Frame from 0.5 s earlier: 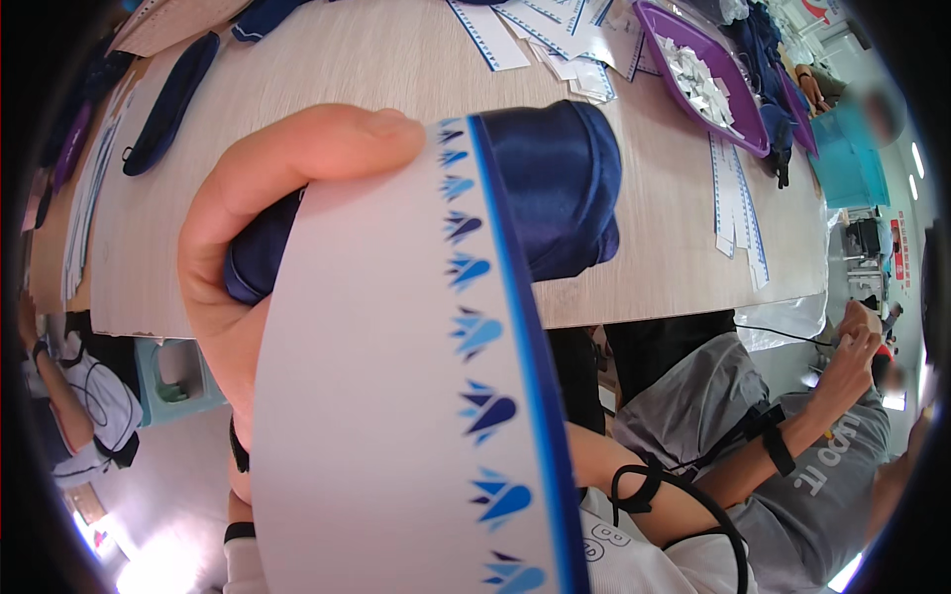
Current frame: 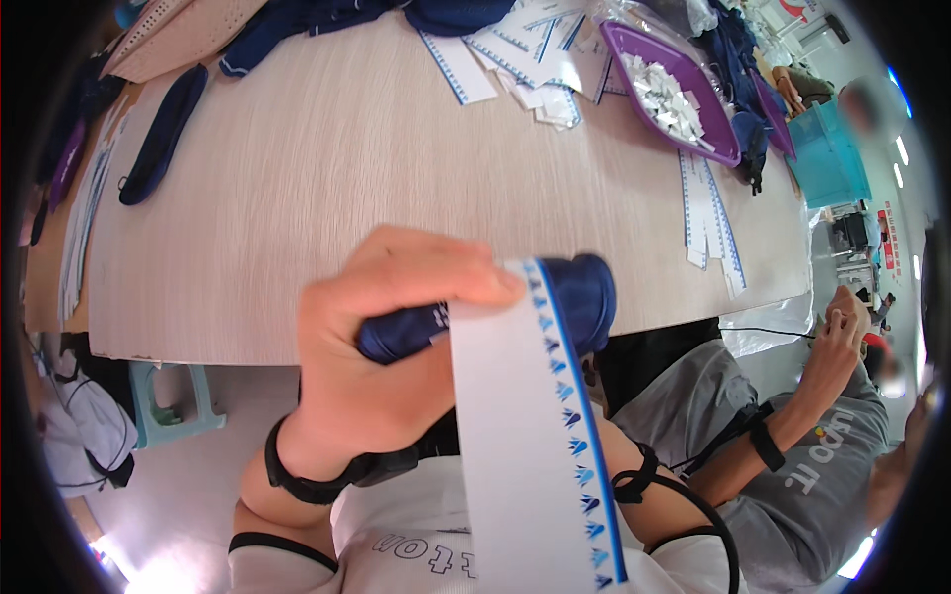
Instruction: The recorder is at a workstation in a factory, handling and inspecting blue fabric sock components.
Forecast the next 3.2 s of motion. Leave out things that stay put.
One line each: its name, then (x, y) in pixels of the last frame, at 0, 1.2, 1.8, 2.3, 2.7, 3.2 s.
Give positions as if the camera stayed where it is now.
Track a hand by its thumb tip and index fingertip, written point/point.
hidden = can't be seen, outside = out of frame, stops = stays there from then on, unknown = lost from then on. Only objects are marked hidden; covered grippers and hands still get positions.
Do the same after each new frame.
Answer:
rolled navy fabric bundle: (487, 315) (487, 354) (478, 362) (484, 383) (543, 389) (588, 398)
white paper band with blue patterned edge: (532, 423) (485, 398) (466, 404) (477, 423) (553, 455) (630, 452)
left hand: (489, 346)/(507, 292) (497, 352)/(482, 299) (472, 357)/(450, 313) (476, 371)/(469, 319) (548, 416)/(554, 350) (582, 456)/(613, 363)
right hand: (502, 433)/(491, 423) (507, 368)/(493, 350) (503, 411)/(490, 410) (506, 433)/(483, 437) (561, 423)/(544, 425) (579, 462)/(577, 426)

